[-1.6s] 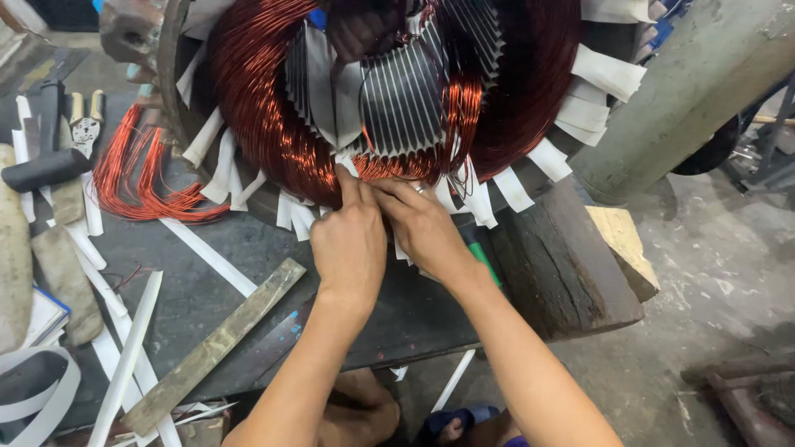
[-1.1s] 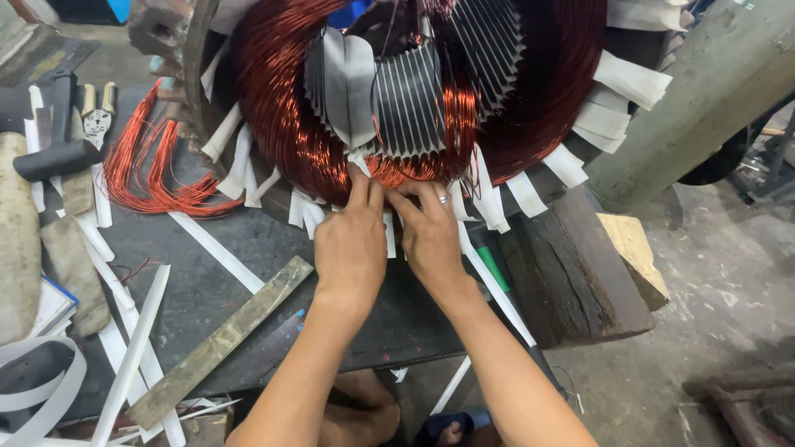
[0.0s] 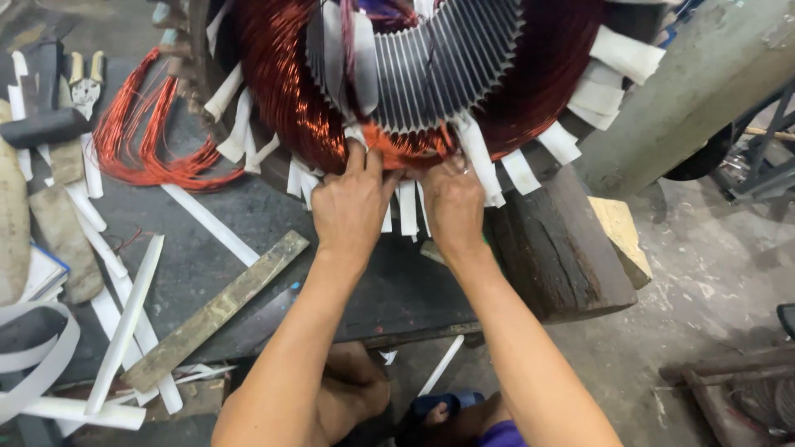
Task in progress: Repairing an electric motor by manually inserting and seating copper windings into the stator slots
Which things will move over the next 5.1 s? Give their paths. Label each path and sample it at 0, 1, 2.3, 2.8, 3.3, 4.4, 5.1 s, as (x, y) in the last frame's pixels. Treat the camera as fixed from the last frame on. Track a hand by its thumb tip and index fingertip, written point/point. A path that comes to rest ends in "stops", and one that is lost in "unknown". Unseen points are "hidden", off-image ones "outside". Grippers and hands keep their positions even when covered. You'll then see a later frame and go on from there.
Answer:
copper winding coil: (416, 147) (398, 145) (401, 150) (396, 151) (399, 156) (405, 153) (397, 149)
left hand: (401, 176)/(371, 158) (369, 183)/(368, 169) (365, 186)/(369, 171) (364, 187)/(369, 168) (363, 184)/(362, 176) (368, 184)/(370, 166) (362, 184)/(358, 135)
right hand: (428, 170)/(431, 182) (396, 183)/(389, 168) (388, 199)/(375, 175) (391, 191)/(387, 155) (415, 201)/(415, 168) (400, 211)/(399, 183) (410, 172)/(413, 126)

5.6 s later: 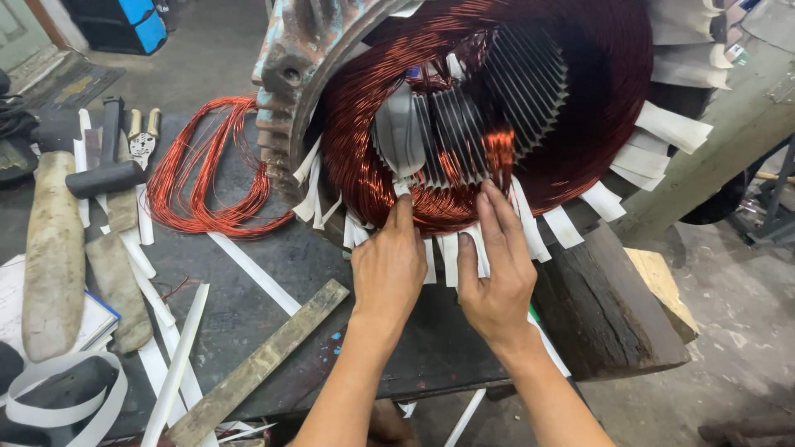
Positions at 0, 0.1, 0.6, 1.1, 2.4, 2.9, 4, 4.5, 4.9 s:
copper winding coil: (447, 202) (447, 201) (457, 196) (462, 193) (463, 189) (455, 199) (454, 198) stops
left hand: (412, 236)/(408, 198) (410, 236)/(408, 202) (412, 238)/(406, 201) (413, 239)/(408, 196) (409, 238)/(411, 201) (433, 231)/(411, 213) (446, 229)/(413, 218) stops
right hand: (468, 232)/(478, 195) (467, 232)/(468, 193) (424, 219)/(416, 201) (424, 219)/(415, 215) (426, 227)/(420, 219) (448, 234)/(444, 228) (452, 232)/(440, 225) (458, 229)/(441, 219) (457, 228)/(440, 219)

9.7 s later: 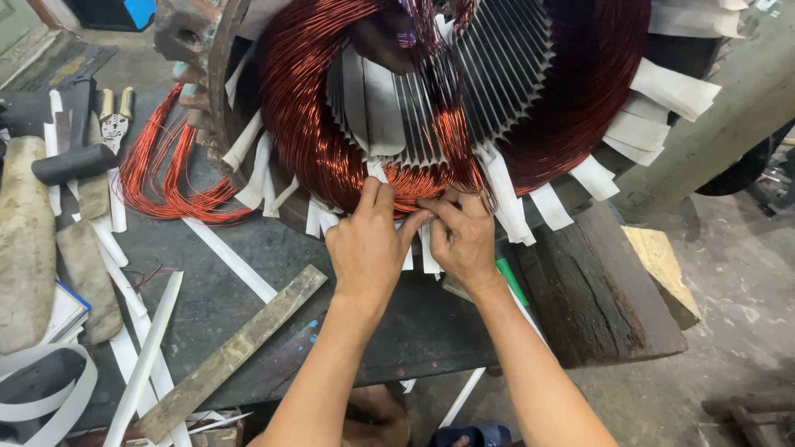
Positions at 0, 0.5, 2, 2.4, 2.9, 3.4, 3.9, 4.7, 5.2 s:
copper winding coil: (425, 180) (425, 180) (421, 189) (450, 178) (424, 178) (432, 176) (429, 183) stops
left hand: (426, 218)/(389, 198) (427, 218)/(390, 197) (429, 218)/(392, 197) (410, 212)/(392, 196) (392, 222)/(389, 201) (374, 211)/(385, 196) (402, 220)/(384, 200) (415, 216)/(384, 204) (420, 214)/(385, 202)
right hand: (435, 209)/(418, 204) (436, 212)/(420, 205) (473, 211)/(456, 187) (396, 196)/(397, 160) (395, 211)/(391, 202) (403, 219)/(394, 210) (424, 232)/(418, 213) (455, 216)/(427, 212) (434, 212)/(433, 217)

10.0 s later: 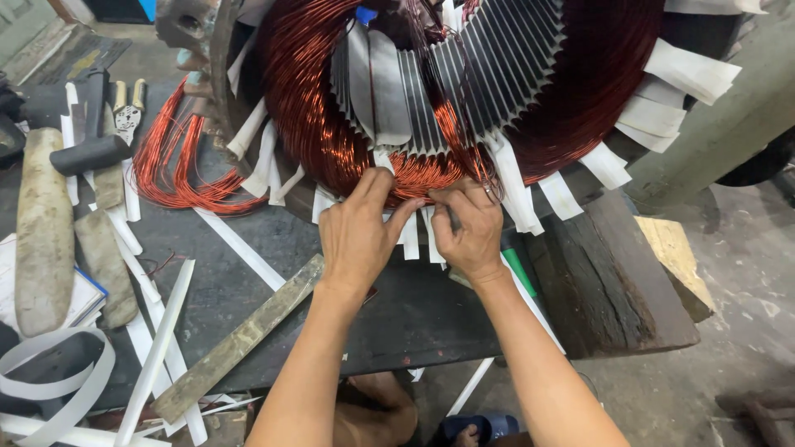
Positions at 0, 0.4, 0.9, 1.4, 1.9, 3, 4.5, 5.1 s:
copper winding coil: (429, 170) (430, 170) (434, 169) (432, 170) (434, 167) (436, 166) (437, 167) (464, 141)
left hand: (423, 202)/(393, 192) (425, 200)/(392, 190) (421, 202)/(398, 190) (423, 204)/(397, 191) (421, 199)/(397, 186) (408, 201)/(381, 172) (385, 209)/(385, 184) (383, 212)/(388, 182)
right hand: (440, 200)/(431, 199) (440, 200)/(431, 199) (463, 208)/(444, 188) (472, 202)/(449, 187) (472, 199)/(448, 193) (415, 207)/(410, 188) (415, 204)/(410, 191) (392, 158)/(409, 99)

